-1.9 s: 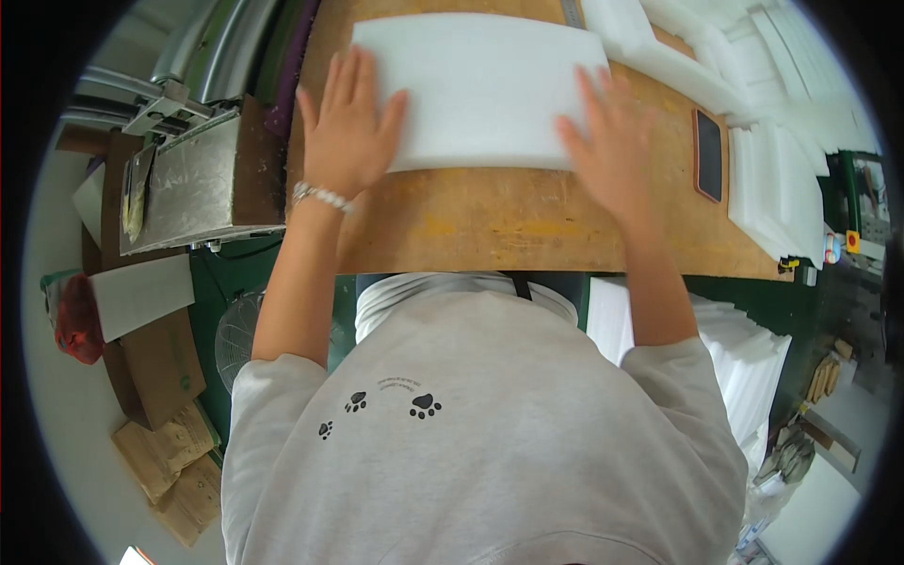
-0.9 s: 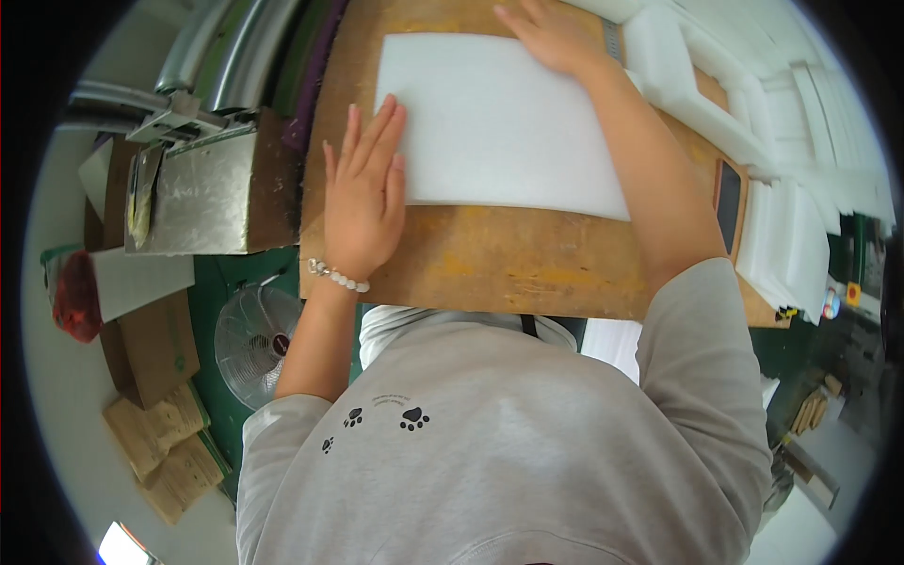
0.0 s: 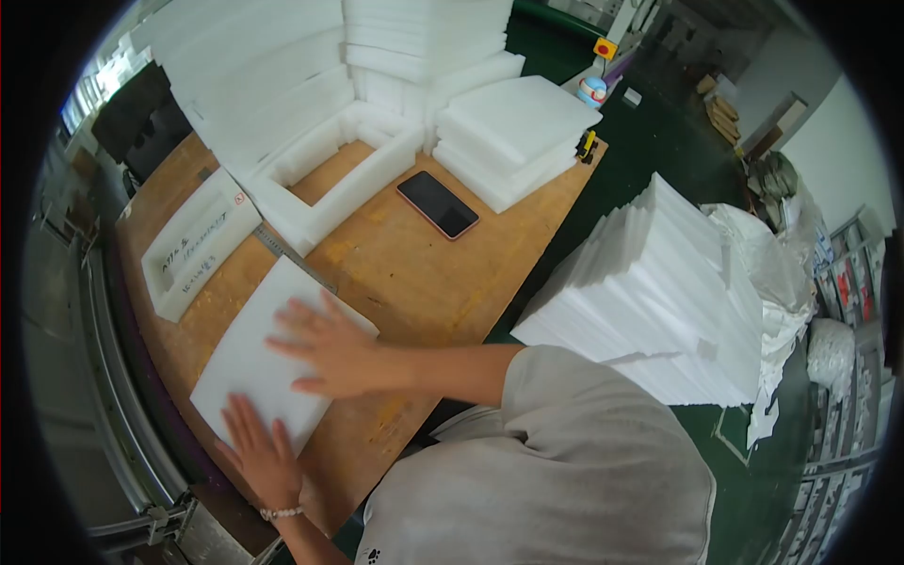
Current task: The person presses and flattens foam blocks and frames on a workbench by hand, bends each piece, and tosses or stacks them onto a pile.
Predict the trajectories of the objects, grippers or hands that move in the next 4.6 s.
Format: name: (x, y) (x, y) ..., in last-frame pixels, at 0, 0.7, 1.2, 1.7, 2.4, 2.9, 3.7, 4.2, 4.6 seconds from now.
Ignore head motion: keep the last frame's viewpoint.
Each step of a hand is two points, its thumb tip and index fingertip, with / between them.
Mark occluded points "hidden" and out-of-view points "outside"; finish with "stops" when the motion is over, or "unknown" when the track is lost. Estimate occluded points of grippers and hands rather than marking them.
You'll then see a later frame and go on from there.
white rectangular foam block: (282, 360) (276, 347) (336, 392) (347, 390) (337, 392) stops
left hand: (274, 426)/(246, 400) (251, 401)/(221, 374) (256, 433)/(231, 412) (262, 390)/(261, 387) (238, 420)/(241, 427) (272, 388)/(264, 382) (262, 410)/(250, 410) (258, 415)/(244, 417) (268, 414)/(245, 407)
right hand: (300, 376)/(277, 330) (237, 356)/(225, 324) (239, 385)/(256, 377) (279, 356)/(292, 350) (315, 288)/(326, 281) (273, 363)/(278, 352) (292, 330)/(298, 317) (308, 303)/(312, 300) (306, 319)/(293, 306)

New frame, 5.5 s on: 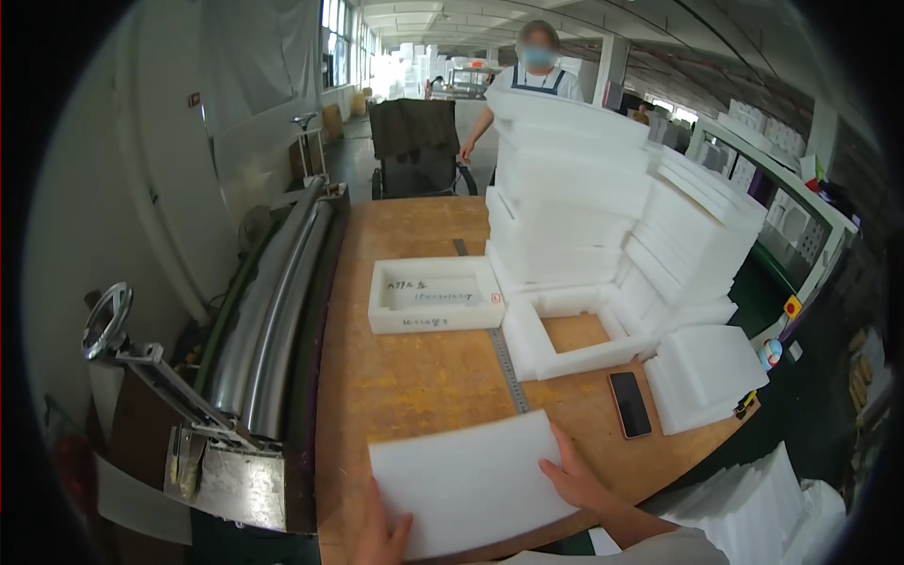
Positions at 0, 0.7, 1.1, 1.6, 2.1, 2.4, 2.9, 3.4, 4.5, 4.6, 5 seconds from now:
white rectangular foam block: (469, 483) (455, 442) (454, 447) (411, 371) (431, 434) (437, 443) (445, 417) (420, 412) (434, 434) (435, 441) (430, 430)
left hand: (406, 517)/(374, 477) (453, 473)/(438, 434) (398, 491)/(372, 454) (391, 450)/(338, 386) (407, 470)/(411, 403) (382, 496)/(376, 418) (379, 478)/(339, 391) (380, 499)/(359, 463) (425, 477)/(410, 444) (418, 475)/(401, 443) (405, 370)/(387, 345)
right hand: (538, 461)/(545, 423) (447, 466)/(449, 423) (525, 445)/(538, 406) (521, 413)/(574, 324) (455, 440)/(435, 391) (489, 451)/(480, 393) (506, 437)/(486, 352) (491, 452)/(485, 388) (446, 460)/(445, 420) (470, 450)/(478, 410) (458, 470)/(463, 427)

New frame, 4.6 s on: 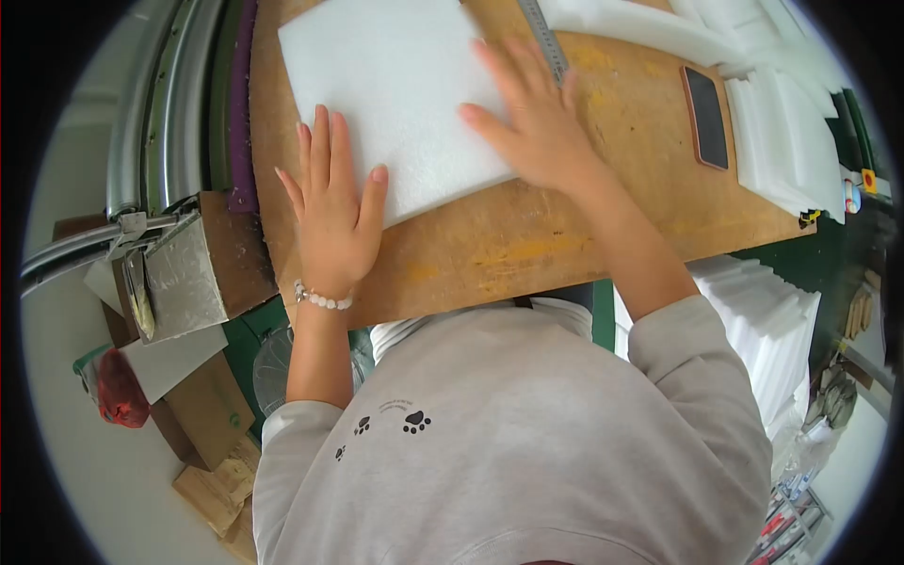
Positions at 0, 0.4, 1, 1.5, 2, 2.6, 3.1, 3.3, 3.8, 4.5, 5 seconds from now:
white rectangular foam block: (403, 106) (399, 92) (412, 96) (403, 77) stops
left hand: (382, 171)/(348, 122) (357, 20)/(329, 0) (352, 9)/outside (325, 29)/(293, 12) (315, 38)/(287, 26) (415, 162)/(370, 101) (352, 25)/(326, 2) (360, 28)/outside (336, 110)/(301, 70) (347, 153)/(319, 97) (343, 159)/(318, 117)
right hand: (471, 121)/(482, 56) (448, 154)/(455, 79) outside outside (498, 122)/(506, 63) (440, 154)/(429, 91) (425, 133)/(413, 74) (367, 33)/outside (439, 73)/(448, 20) (585, 67)/(448, 15) (579, 204)/(423, 22)

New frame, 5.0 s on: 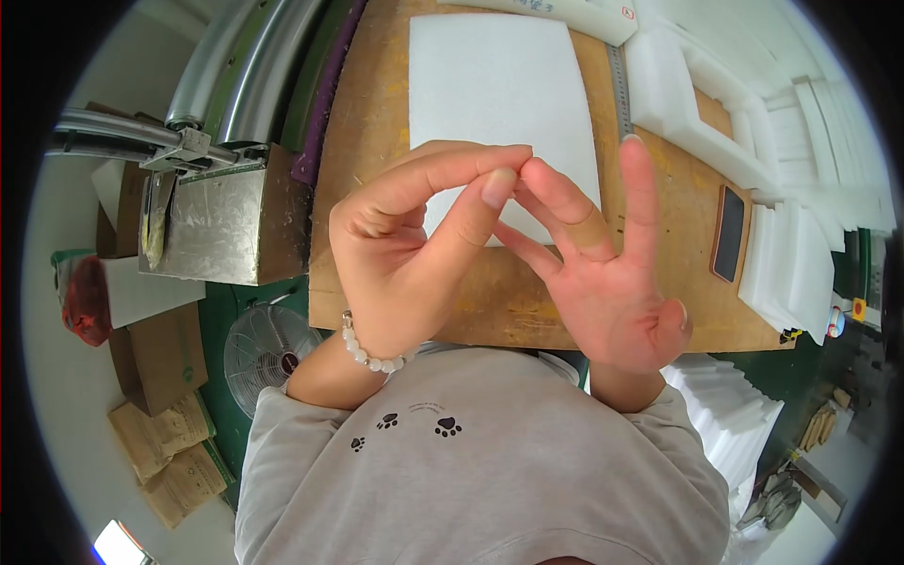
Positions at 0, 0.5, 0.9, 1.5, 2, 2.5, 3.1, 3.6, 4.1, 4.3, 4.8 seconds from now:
white rectangular foam block: (501, 120) (501, 120) (501, 120) (501, 120) (501, 120) (501, 120) (501, 120) (501, 120) (501, 120) (500, 120) (473, 57)
left hand: (516, 206)/(525, 166) (496, 200)/(505, 179) (485, 202)/(493, 184) (557, 255)/(581, 251) (474, 247)/(471, 239) (486, 234)/(483, 218) (443, 191)/(466, 183) (492, 188)/(507, 139) (488, 212)/(481, 139) (450, 211)/(419, 144) (368, 180)/(328, 115)
right hand: (684, 317)/(615, 129) (654, 347)/(608, 151) (656, 327)/(584, 145) (600, 320)/(510, 222) (526, 294)/(503, 229) (532, 260)/(517, 192) (507, 248)/(481, 174) (506, 171)/(508, 114) (538, 167)/(558, 115) (568, 183)/(588, 141) (642, 239)/(690, 170)

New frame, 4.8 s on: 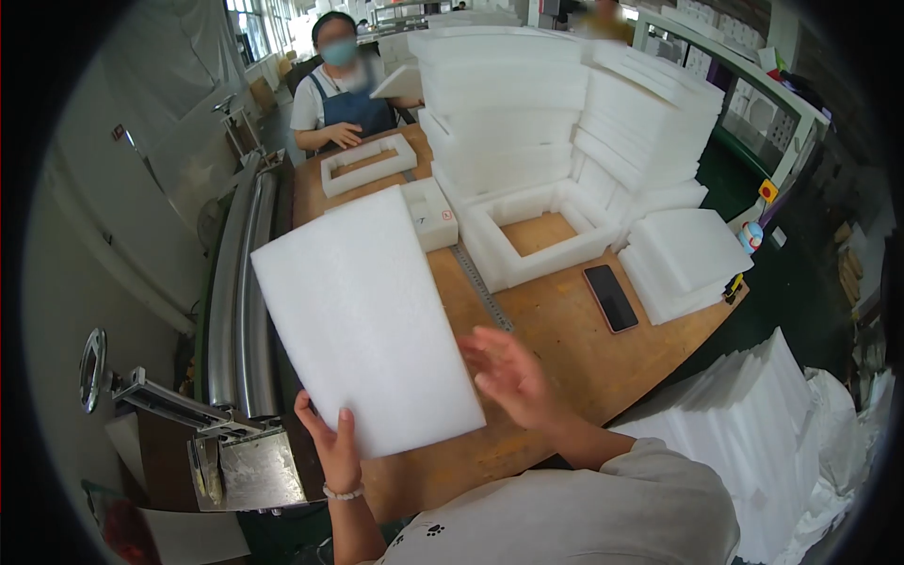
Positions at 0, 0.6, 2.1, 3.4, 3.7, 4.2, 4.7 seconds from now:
white rectangular foam block: (370, 325) (473, 400) (475, 391) (474, 388) stops
left hand: (348, 420)/(312, 391) (411, 384)/(420, 354) (416, 335)/(404, 312) (370, 354)/(354, 332) (391, 383)/(383, 351) (463, 410)/(436, 370) (446, 414)/(418, 379)
right hand: (485, 376)/(484, 324) (627, 299)/(635, 288) (462, 326)/(453, 317) (543, 309)/(529, 296) (502, 361)/(496, 325) (453, 415)/(447, 372) (477, 404)/(478, 360)

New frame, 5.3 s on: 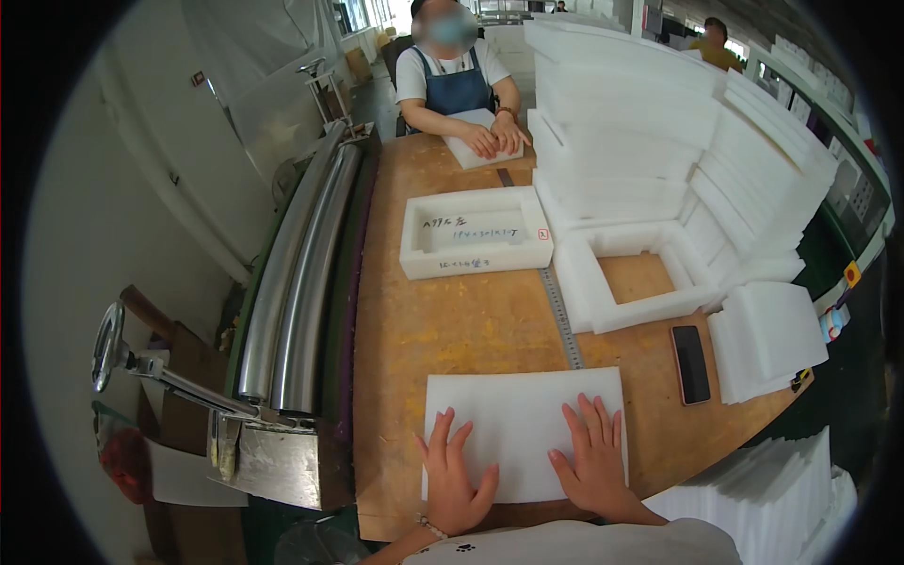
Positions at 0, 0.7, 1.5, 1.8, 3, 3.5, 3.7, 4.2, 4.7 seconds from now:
left hand: (493, 469)/(473, 429) (497, 470)/(484, 432) (512, 469)/(515, 458) (505, 461)/(509, 454) (502, 456)/(504, 447) (499, 455)/(499, 450) (496, 451)/(497, 448) (495, 447)/(498, 439) (497, 455)/(503, 438)
right hand: (554, 456)/(568, 412) (567, 457)/(567, 425) (545, 475)/(534, 441) (537, 480)/(521, 443) unknown

